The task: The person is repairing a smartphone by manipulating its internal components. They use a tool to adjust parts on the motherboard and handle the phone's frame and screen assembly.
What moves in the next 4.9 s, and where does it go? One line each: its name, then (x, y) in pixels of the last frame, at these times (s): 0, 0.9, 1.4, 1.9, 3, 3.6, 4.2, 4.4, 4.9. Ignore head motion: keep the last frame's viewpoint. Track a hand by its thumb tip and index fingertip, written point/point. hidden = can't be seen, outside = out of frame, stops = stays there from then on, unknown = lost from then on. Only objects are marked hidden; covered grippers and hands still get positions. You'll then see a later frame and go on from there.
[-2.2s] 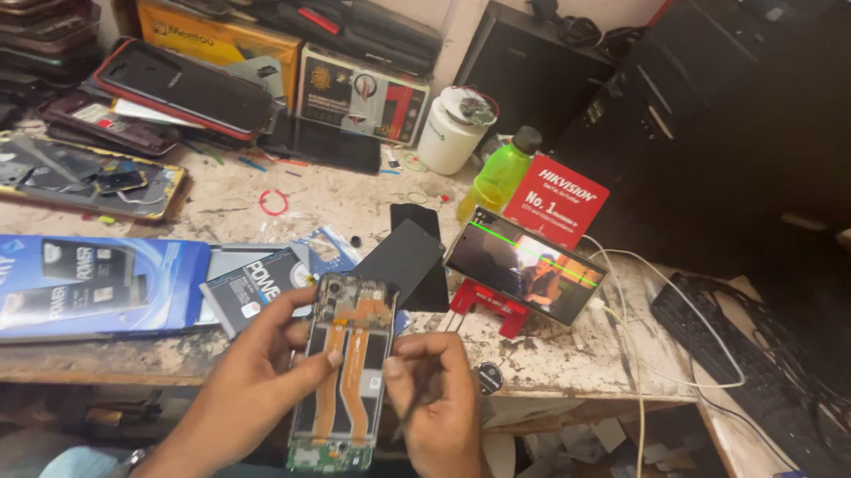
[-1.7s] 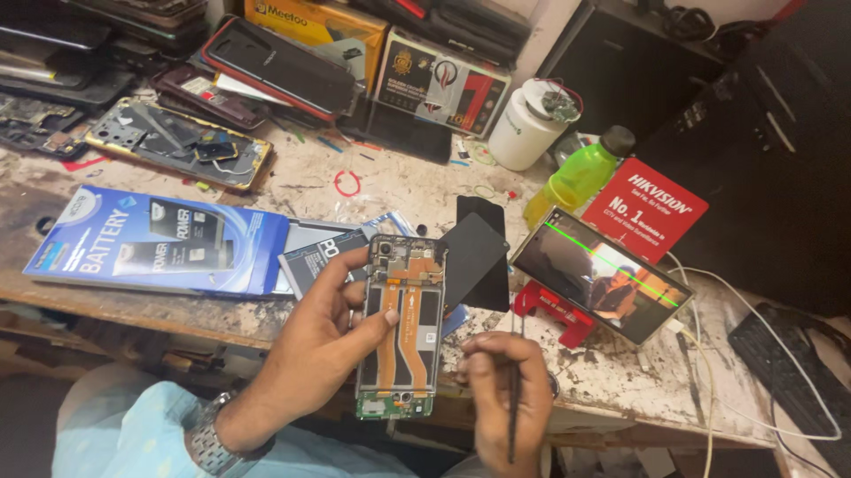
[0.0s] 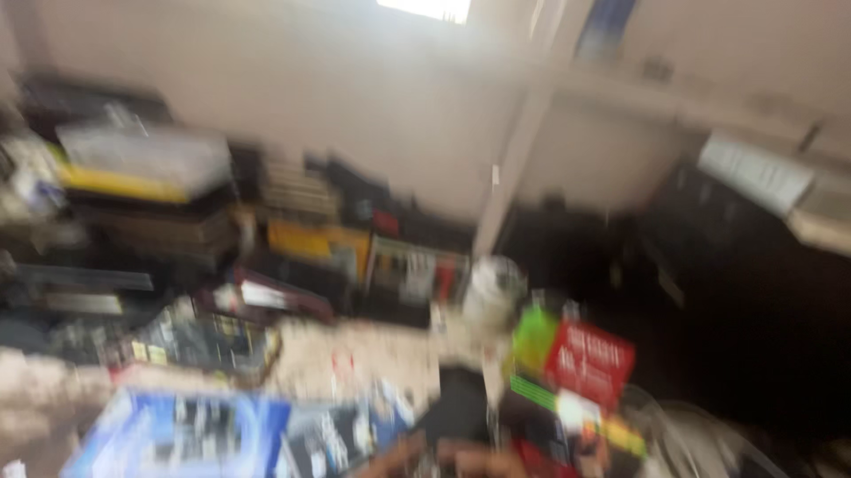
disassembled smartphone frame: hidden (403, 462) (399, 465) (413, 432) outside outside outside outside outside
left hand: outside/(420, 424) outside/(402, 408) outside/(403, 407) outside/(387, 383) outside outside outside outside outside
right hand: outside/(477, 457) (446, 467)/(441, 458) (443, 475)/(438, 466) (476, 475)/(471, 463) outside/(438, 468) outside outside outside outside

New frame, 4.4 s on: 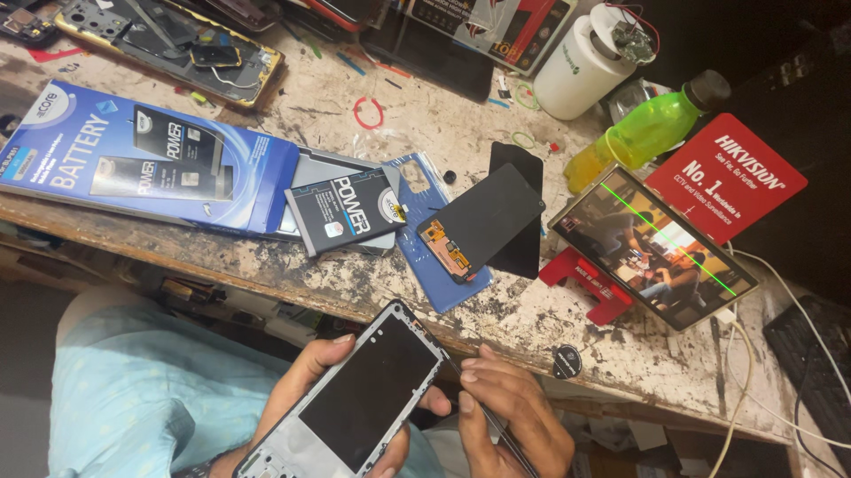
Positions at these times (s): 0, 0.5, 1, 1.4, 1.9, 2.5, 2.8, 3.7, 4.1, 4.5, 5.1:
disassembled smartphone frame: (346, 404) (347, 402) (363, 389) (355, 400) (367, 381) (383, 285) (372, 277) (381, 277) (392, 276) (398, 277) (388, 283)
black tweezers: (492, 418) (490, 416) (490, 417) (494, 417) (532, 403) (554, 302) (543, 295) stops
left hand: (349, 337)/(429, 359) (352, 341)/(430, 364) (352, 340)/(419, 352) (355, 346)/(430, 359) (359, 311)/(451, 350) (385, 202)/(482, 253) (381, 194)/(469, 233) (389, 204)/(474, 242) (402, 204)/(491, 266) (409, 208)/(492, 263) (400, 208)/(479, 221)
right hand: (465, 386)/(468, 379) (465, 385)/(468, 379) (465, 382)/(471, 382) (466, 386)/(472, 379) (514, 389)/(524, 372) (521, 273)/(530, 248) (506, 257)/(514, 241) (500, 262)/(507, 251) (507, 265)/(514, 253) stops

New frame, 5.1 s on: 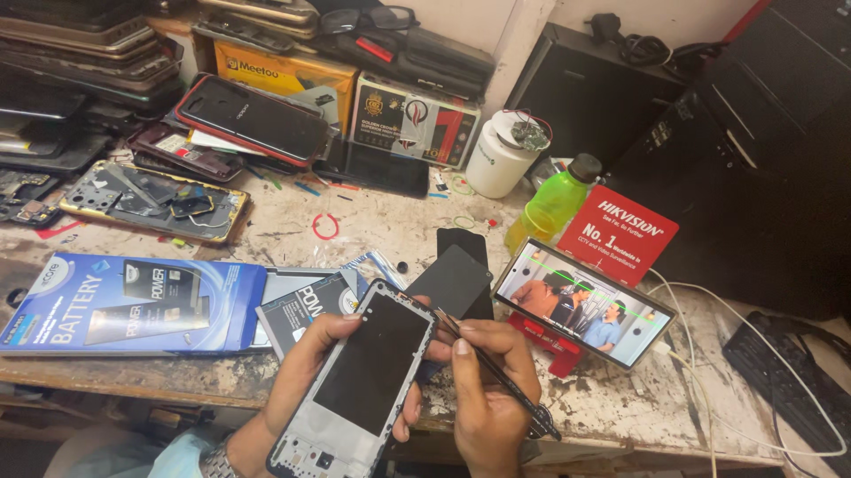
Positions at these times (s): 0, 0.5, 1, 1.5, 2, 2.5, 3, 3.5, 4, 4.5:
disassembled smartphone frame: (352, 386) (343, 393) (337, 396) (331, 397) (323, 400) (316, 402) (330, 396) (347, 387) (357, 393) (363, 391)
black tweezers: (497, 373) (484, 373) (484, 378) (482, 380) (480, 377) (483, 373) (483, 352) (487, 354) (497, 348) (470, 339)
left hand: (353, 317)/(428, 313) (345, 325)/(426, 347) (340, 328)/(425, 354) (330, 331)/(410, 325) (331, 328)/(422, 364) (322, 335)/(412, 345) (328, 340)/(406, 310) (353, 328)/(424, 326) (362, 328)/(431, 314) (370, 330)/(435, 317)
right hand: (464, 346)/(468, 336) (453, 349)/(454, 337) (448, 351)/(450, 339) (443, 352)/(446, 342) (443, 351)/(444, 341) (454, 339)/(446, 322) (427, 326)/(436, 310) (439, 316)/(452, 311) (458, 307)/(465, 304) (445, 327)/(451, 309)

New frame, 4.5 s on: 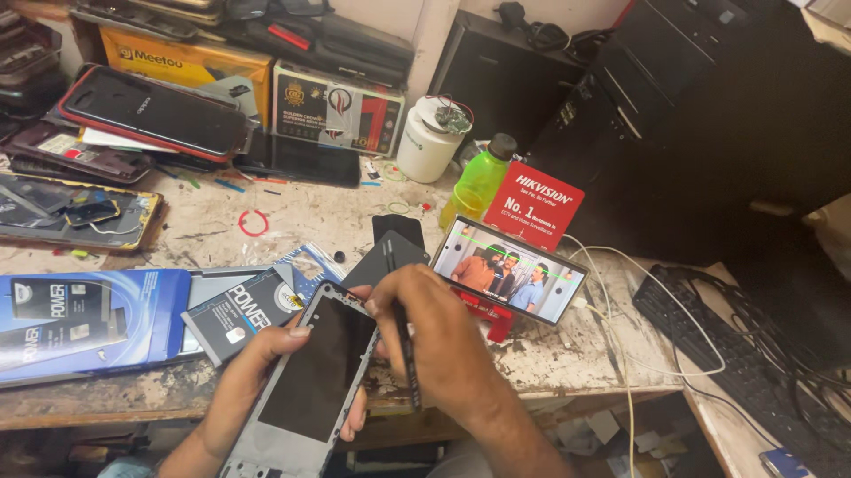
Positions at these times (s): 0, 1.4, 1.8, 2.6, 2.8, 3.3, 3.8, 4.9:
disassembled smartphone frame: (299, 392) (300, 384) (290, 384) (268, 385) (263, 386) (253, 385) (253, 380) (257, 388)
black tweezers: (402, 325) (468, 372) (432, 356) (430, 360) (439, 365) (403, 360) stops
left hand: (300, 330)/(368, 309) (297, 311)/(372, 283) (287, 319)/(362, 289) (260, 326)/(342, 313) (254, 330)/(343, 311) (242, 327)/(329, 346) (238, 326)/(328, 337) (243, 330)/(333, 306)
right hand: (377, 317)/(381, 299) (440, 326)/(421, 304) (402, 330)/(407, 309) (384, 340)/(398, 329) (402, 333)/(405, 320) (369, 335)/(368, 315) (368, 337)/(367, 316) (372, 336)/(375, 312)

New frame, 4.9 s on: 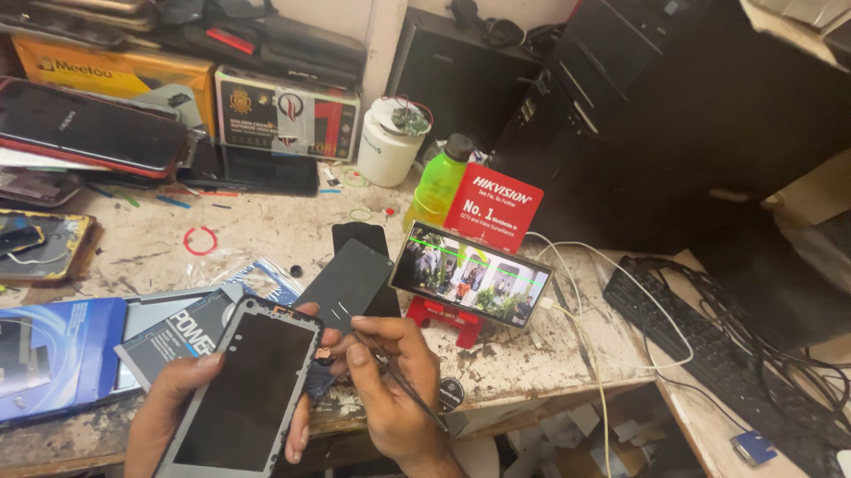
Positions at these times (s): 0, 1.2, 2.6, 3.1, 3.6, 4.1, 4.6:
disassembled smartphone frame: (234, 416) (240, 410) (248, 411) (260, 412) (244, 416) (255, 420) (273, 410)
black tweezers: (392, 372) (401, 363) (382, 381) (365, 380) (391, 363) (342, 372) (322, 366)
left hand: (214, 356)/(311, 322) (227, 346)/(330, 343) (223, 357)/(302, 317) (239, 367)/(297, 322) (219, 363)/(302, 328) (230, 414)/(289, 313) (259, 393)/(289, 307)
right hand: (354, 350)/(356, 324) (364, 350)/(368, 335) (333, 352)/(336, 343) (322, 340)/(326, 333) (343, 344)/(346, 329) (300, 332)/(305, 334) (310, 321)/(321, 324)

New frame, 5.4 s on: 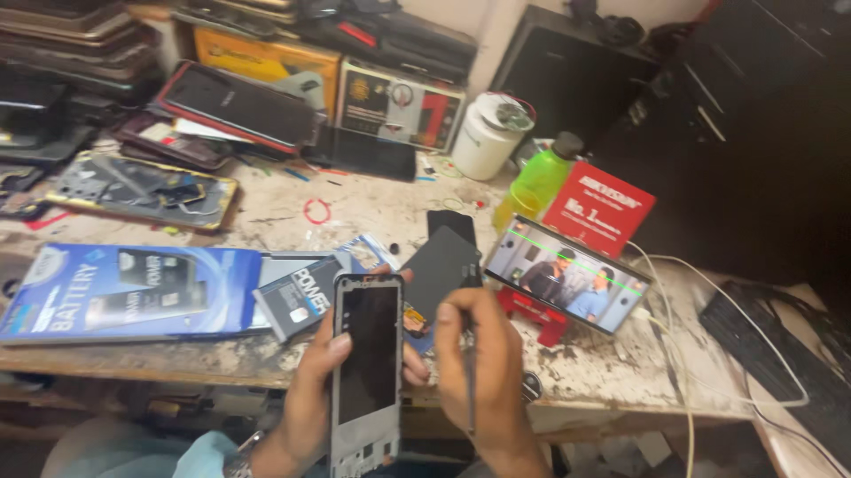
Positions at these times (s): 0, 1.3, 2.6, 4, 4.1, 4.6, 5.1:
disassembled smartphone frame: (366, 374) (361, 371) (354, 379) (333, 384) (334, 385) (347, 389) (355, 390)
black tweezers: (469, 352) (418, 402) (403, 413) (444, 387) (460, 364) (402, 351) (414, 351)
left hand: (341, 334)/(390, 279) (300, 309)/(374, 287) (295, 314)/(365, 292) (283, 305)/(377, 303) (282, 310)/(379, 306) (292, 340)/(341, 310) (304, 336)/(352, 303)
right hand: (443, 307)/(444, 313) (392, 360)/(412, 353) (378, 360)/(391, 363) (410, 336)/(420, 322) (428, 318)/(425, 303) (378, 303)/(389, 310) (393, 310)/(403, 306)

